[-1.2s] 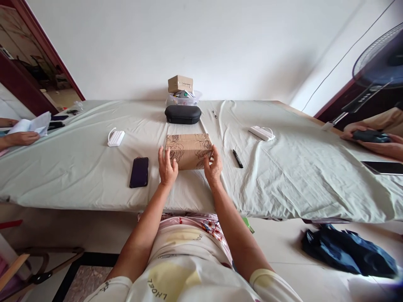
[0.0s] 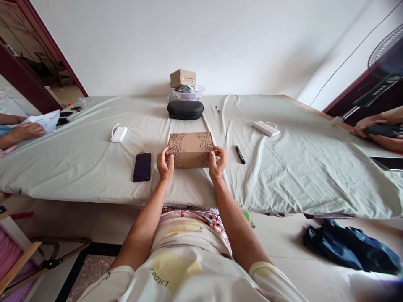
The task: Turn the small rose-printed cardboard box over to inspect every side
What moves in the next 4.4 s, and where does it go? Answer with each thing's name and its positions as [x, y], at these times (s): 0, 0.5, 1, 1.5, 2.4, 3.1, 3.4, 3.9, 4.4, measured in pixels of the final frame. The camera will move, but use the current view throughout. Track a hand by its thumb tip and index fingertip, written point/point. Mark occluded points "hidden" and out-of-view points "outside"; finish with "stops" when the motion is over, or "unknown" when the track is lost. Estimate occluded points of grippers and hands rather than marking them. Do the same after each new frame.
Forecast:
left hand: [171, 154]/[167, 148] [177, 157]/[175, 148] [183, 161]/[188, 150] [173, 160]/[170, 154] [173, 160]/[171, 156] [172, 161]/[171, 156] [172, 160]/[170, 154] [170, 157]/[166, 149] [173, 161]/[172, 156]
right hand: [212, 152]/[213, 147] [204, 154]/[200, 150] [201, 157]/[196, 149] [209, 156]/[212, 147] [205, 160]/[210, 150] [205, 162]/[208, 152] [207, 161]/[209, 151] [214, 154]/[219, 146] [205, 158]/[208, 151]

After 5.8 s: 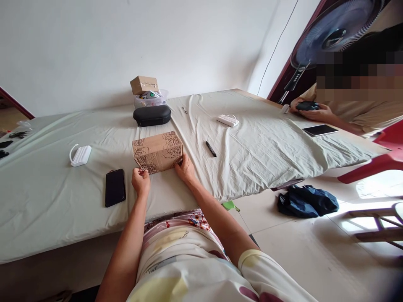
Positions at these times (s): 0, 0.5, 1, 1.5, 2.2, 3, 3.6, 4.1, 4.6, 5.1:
left hand: [145, 170]/[142, 171] [144, 170]/[142, 171] [144, 170]/[142, 171] [144, 170]/[142, 170] [147, 167]/[144, 161] [150, 168]/[148, 159] [161, 169]/[163, 158] [161, 169]/[159, 158] [166, 170]/[156, 158] [155, 169]/[159, 160]
right hand: [177, 165]/[179, 152] [177, 164]/[179, 152] [177, 164]/[179, 153] [180, 164]/[179, 154] [184, 153]/[184, 148] [182, 155]/[181, 151] [171, 162]/[164, 156] [179, 156]/[179, 151] [166, 165]/[164, 163] unknown

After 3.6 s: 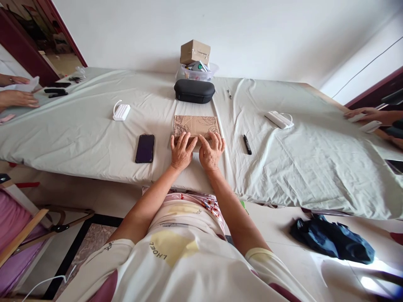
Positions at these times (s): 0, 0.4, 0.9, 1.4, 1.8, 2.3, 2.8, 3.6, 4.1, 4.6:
left hand: [191, 148]/[197, 138] [191, 148]/[193, 137] [196, 151]/[191, 136] [187, 147]/[193, 139] [182, 142]/[185, 133] [183, 144]/[182, 130] [188, 150]/[178, 132] [188, 148]/[178, 134] [185, 148]/[178, 136] [183, 149]/[179, 140]
right hand: [203, 145]/[199, 137] [215, 141]/[216, 136] [199, 146]/[197, 143] unknown

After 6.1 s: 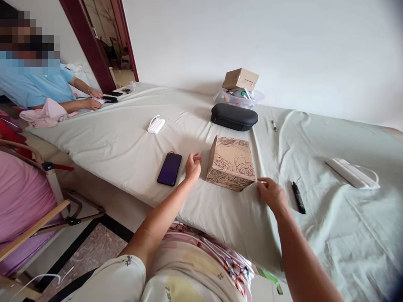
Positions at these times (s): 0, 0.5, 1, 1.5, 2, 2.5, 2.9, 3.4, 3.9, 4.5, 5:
left hand: [198, 159]/[198, 150] [204, 175]/[211, 170] [206, 180]/[210, 161] [207, 177]/[210, 169] [207, 177]/[210, 170] [206, 178]/[208, 171] [208, 179]/[209, 172] [208, 180]/[211, 171] [212, 181]/[211, 167] [220, 174]/[223, 162] [220, 175]/[223, 163]

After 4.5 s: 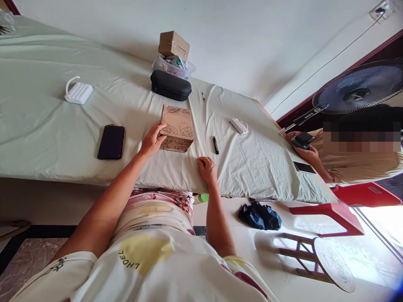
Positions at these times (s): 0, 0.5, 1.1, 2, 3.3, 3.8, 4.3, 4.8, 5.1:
black marker pen: [215, 145] [215, 145] [215, 144] [211, 146] [175, 144] [203, 139] [208, 138] stops
left hand: [164, 136]/[165, 125] [164, 137]/[165, 126] [164, 143]/[163, 126] [164, 143]/[160, 123] [164, 146]/[161, 126] [163, 146]/[162, 127] [163, 146]/[160, 126] [160, 146]/[159, 128] [158, 145]/[159, 132]
right hand: [200, 161]/[196, 160] [200, 161]/[196, 160] [214, 146]/[213, 143] [205, 147]/[209, 141] [174, 144]/[173, 141] [200, 140]/[203, 136] [200, 143]/[202, 140] [196, 142]/[193, 139] [187, 151]/[185, 146]

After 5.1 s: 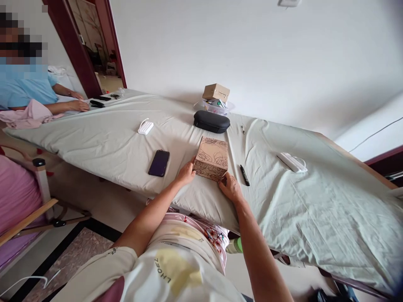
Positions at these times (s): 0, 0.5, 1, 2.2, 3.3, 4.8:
dark-screened smartphone: [159, 163] [159, 163] [159, 163] [161, 162] [163, 166] [193, 182]
left hand: [193, 170]/[196, 160] [190, 174]/[193, 155] [180, 190]/[185, 177] [168, 169]/[151, 163] [166, 177]/[153, 166] [198, 198]/[181, 174]
right hand: [221, 181]/[220, 175] [230, 192]/[225, 184] [236, 201]/[231, 197] [236, 202]/[232, 199] [234, 200]/[230, 197] [192, 205]/[191, 209]

